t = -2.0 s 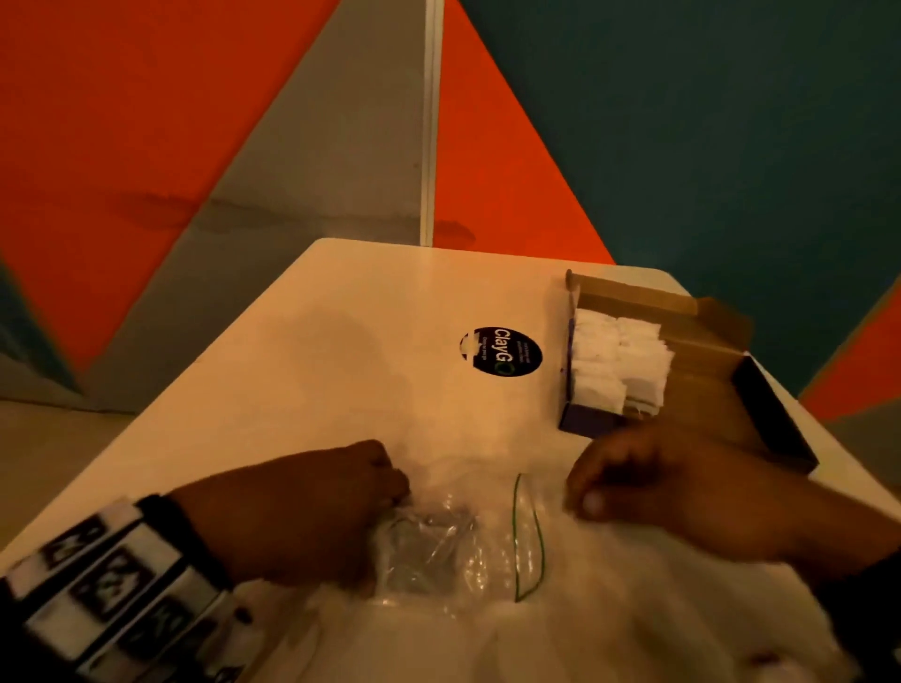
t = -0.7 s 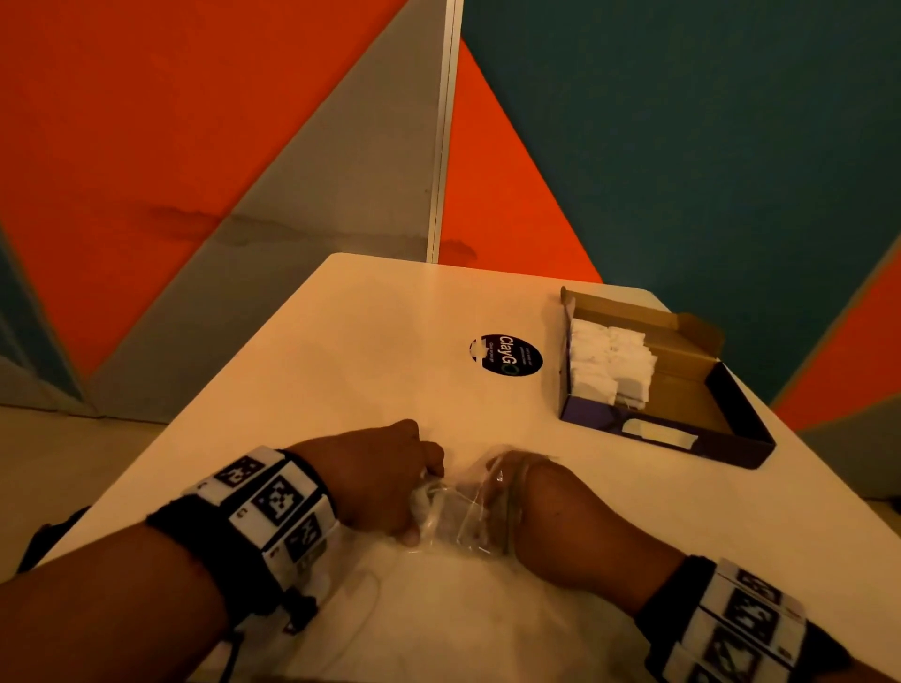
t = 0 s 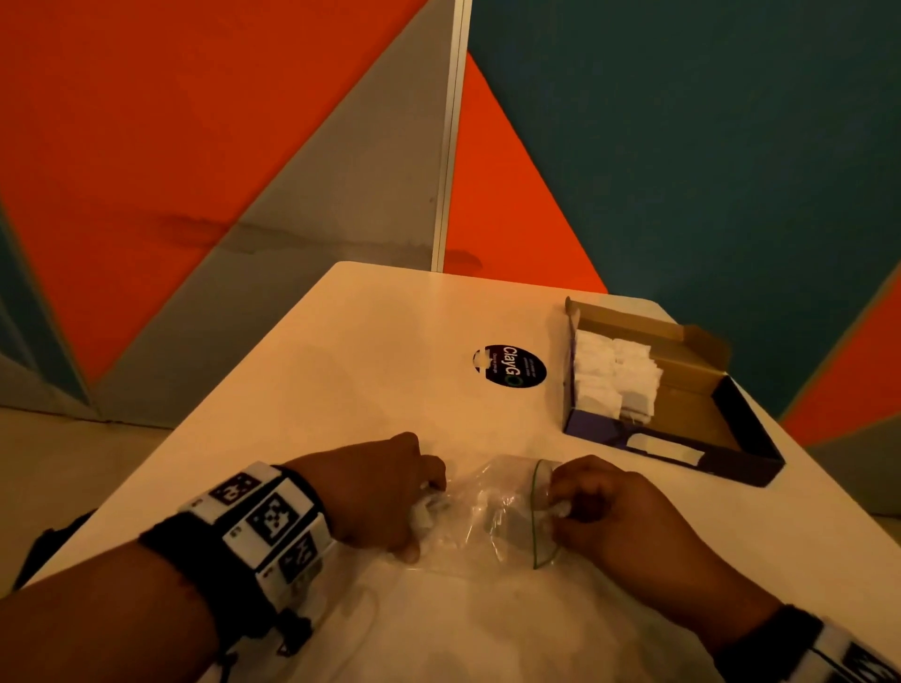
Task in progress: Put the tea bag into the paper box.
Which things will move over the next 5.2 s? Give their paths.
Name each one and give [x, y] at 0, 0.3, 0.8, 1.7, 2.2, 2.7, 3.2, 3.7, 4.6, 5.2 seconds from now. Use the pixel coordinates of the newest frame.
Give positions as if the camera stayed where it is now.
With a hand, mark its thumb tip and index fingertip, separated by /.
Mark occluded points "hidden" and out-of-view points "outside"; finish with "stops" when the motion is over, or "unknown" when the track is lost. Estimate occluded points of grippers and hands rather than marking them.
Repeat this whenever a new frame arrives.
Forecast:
pair of white tea bags: [518, 524] [505, 528] [479, 529] [511, 521] [587, 485] [602, 411] [610, 422] [555, 436] [488, 430] [549, 422]
left hand: [419, 556]/[448, 488] [417, 557]/[443, 488] [422, 554]/[447, 482] [422, 558]/[442, 488] [424, 555]/[438, 492] [565, 443]/[544, 403] [512, 406]/[513, 411] [573, 414]/[582, 380] [497, 402]/[489, 399] [537, 400]/[541, 347]
right hand: [541, 535]/[534, 517] [529, 523]/[517, 521] [519, 522]/[514, 487] [527, 533]/[536, 530] [606, 477]/[615, 479] [623, 429]/[624, 419] [605, 443]/[634, 392] [566, 434]/[590, 315] [608, 446]/[601, 453] [566, 423]/[557, 421]

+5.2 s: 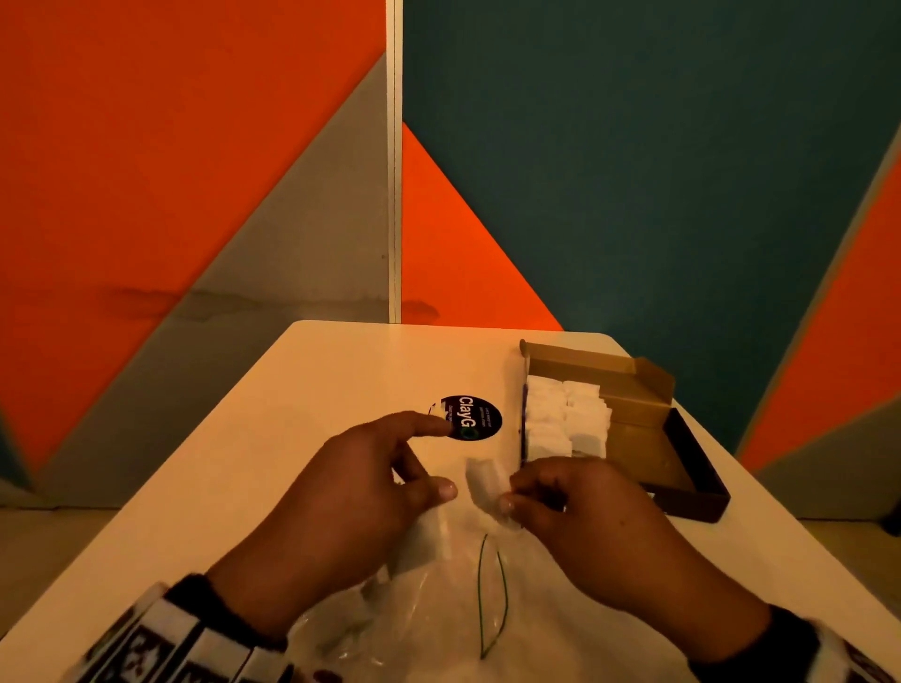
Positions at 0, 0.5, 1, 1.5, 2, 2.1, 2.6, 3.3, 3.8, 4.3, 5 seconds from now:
pair of white tea bags: [476, 496] [453, 519] [473, 485] [465, 508] [473, 510] [484, 503] [477, 497] [427, 516] [457, 455] [493, 494] [486, 491]
left hand: [462, 474]/[463, 418] [466, 494]/[460, 489] [472, 454]/[469, 444] [475, 468]/[472, 460] [489, 439]/[479, 422] [439, 397]/[440, 405] [479, 486]/[470, 483] [429, 476]/[443, 486] [431, 431]/[431, 419] [478, 475]/[489, 459] [481, 466]/[476, 427]
right hand: [497, 491]/[490, 489] [520, 499]/[509, 498] [502, 503]/[485, 475] [498, 478]/[467, 464] [468, 492]/[455, 507] [486, 481]/[470, 497] [518, 479]/[506, 458] [516, 482]/[502, 471] [466, 495]/[457, 494] [489, 497]/[497, 423] [471, 502]/[484, 456]

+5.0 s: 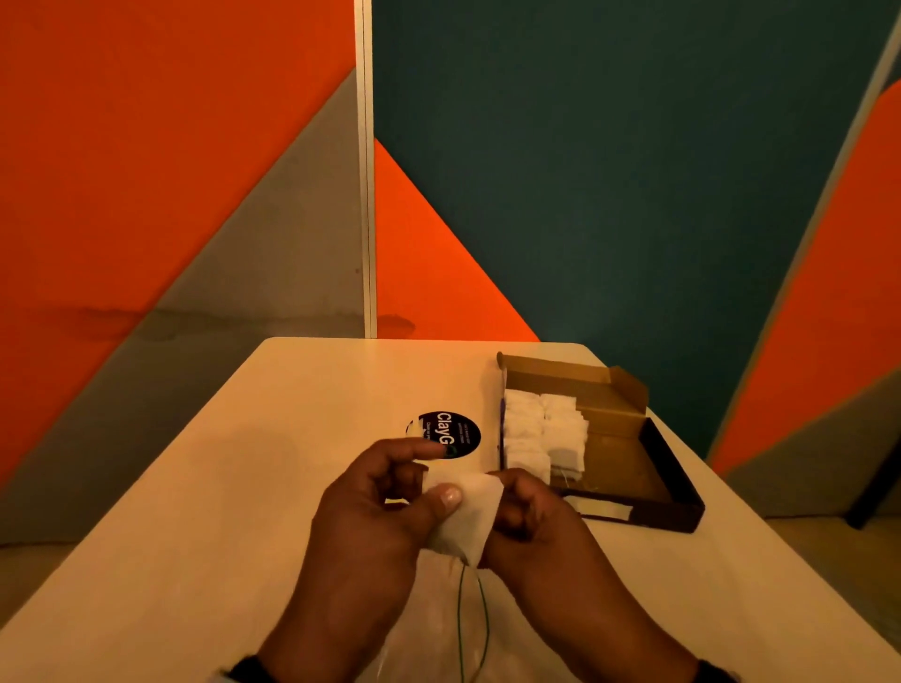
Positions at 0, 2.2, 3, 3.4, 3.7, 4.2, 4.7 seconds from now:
clear zip bag with green seal: [439, 620] hidden [400, 641] [394, 650] [394, 647] [389, 652] [398, 650]
pair of white tea bags: [465, 514] [568, 468] stops
pair of white tea bags: hidden hidden [360, 675] [360, 675] [360, 675] [360, 680] [391, 662]

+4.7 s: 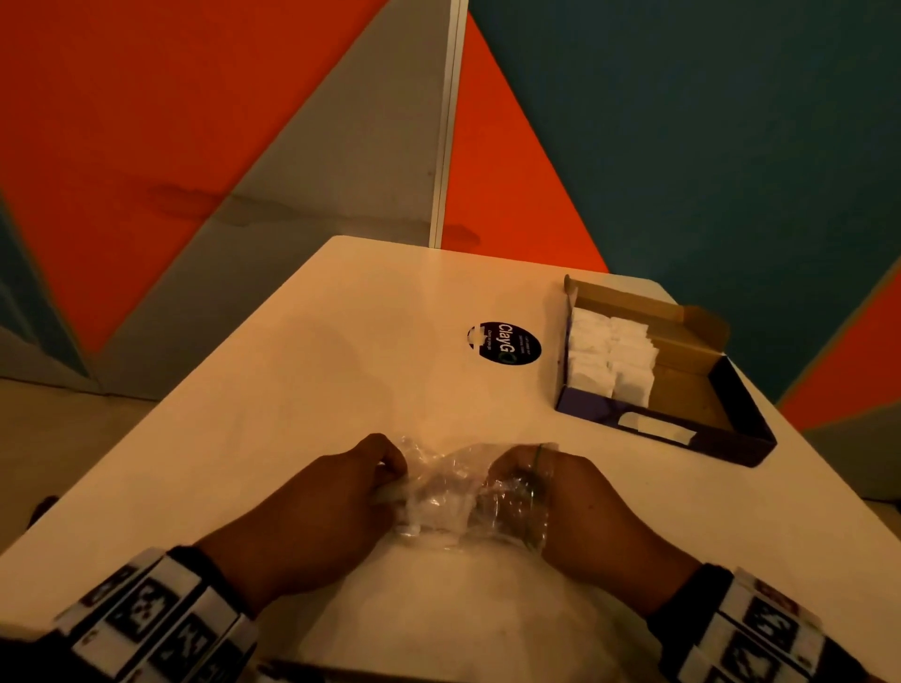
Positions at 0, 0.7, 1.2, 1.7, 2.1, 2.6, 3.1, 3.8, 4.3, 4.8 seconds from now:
clear zip bag with green seal: [467, 496] [461, 493] [466, 492] [475, 490] [460, 448] [459, 462] stops
pair of white tea bags: [458, 507] [457, 501] [486, 493] [527, 490] [602, 421] [551, 420] [518, 418] [520, 432] [514, 428] [515, 423]
left hand: [404, 498]/[411, 465] [409, 506]/[416, 467] [414, 506]/[416, 469] [426, 508]/[426, 471] [459, 471]/[451, 411] [541, 378]/[537, 385] [527, 381]/[524, 383] [524, 410]/[531, 402] [530, 408]/[531, 401] [528, 401]/[528, 394]
right hand: [487, 503]/[483, 480] [506, 505]/[505, 507] [503, 480]/[496, 464] [563, 444]/[564, 428] [621, 403]/[620, 401] [561, 431]/[559, 415] [556, 426]/[556, 425] [541, 417]/[548, 414] [533, 408]/[528, 402] [535, 400]/[534, 394]

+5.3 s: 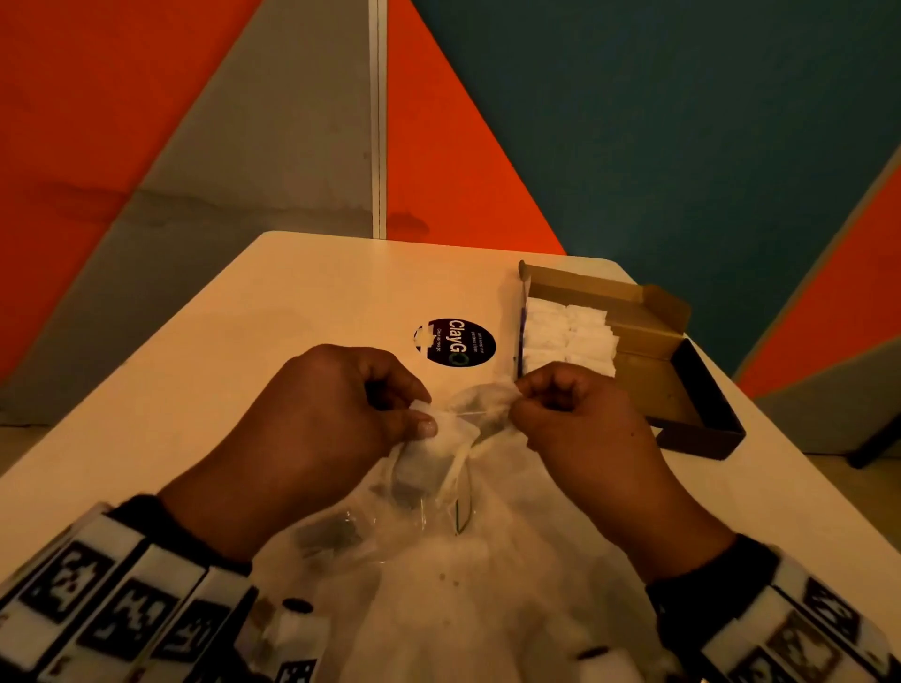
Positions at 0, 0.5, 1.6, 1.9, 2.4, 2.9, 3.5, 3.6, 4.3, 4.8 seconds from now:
pair of white tea bags: [445, 444] [455, 414] [454, 412] [440, 407] [448, 422] [440, 433] [479, 385] [483, 389] [465, 423] [437, 422]
left hand: [436, 421]/[430, 410] [440, 382]/[444, 385] [451, 383]/[458, 380] [440, 380]/[450, 342] [456, 396]/[455, 365] [441, 398]/[453, 393] [459, 366]/[469, 355] [464, 368]/[474, 359] [482, 398]/[486, 363] [447, 379]/[455, 380]
right hand: [505, 395]/[503, 390] [495, 380]/[496, 376] [503, 367]/[492, 365] [509, 351]/[501, 346] [500, 375]/[500, 379] [532, 349]/[529, 342] [522, 379]/[530, 323] [541, 361]/[535, 314] [478, 394]/[464, 379] [511, 387]/[499, 394]

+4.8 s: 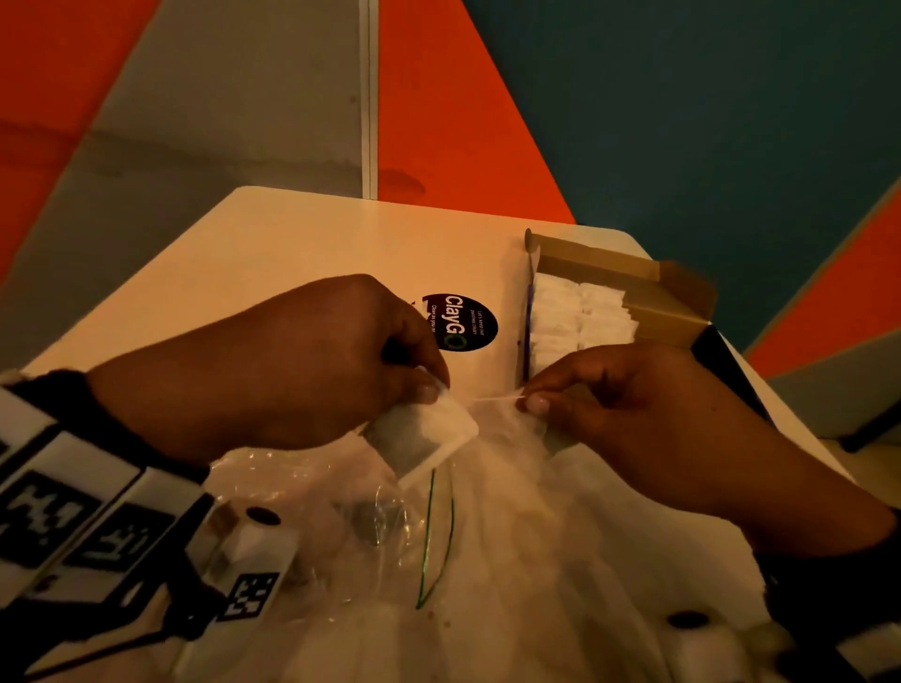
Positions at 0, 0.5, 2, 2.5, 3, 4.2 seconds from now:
clear zip bag with green seal: [359, 528] [359, 528] [359, 528] [352, 527] [348, 527] [309, 545]
pair of white tea bags: [429, 434] [501, 384] [552, 419] [647, 362] [609, 384] [612, 409]
left hand: [444, 380]/[454, 382] [474, 360]/[485, 346] [535, 379]/[535, 315] unknown
right hand: [524, 393]/[508, 401] [510, 361]/[505, 378] [546, 439]/[541, 450] [661, 366]/[656, 366] [612, 402]/[615, 384] [352, 546]/[329, 527]

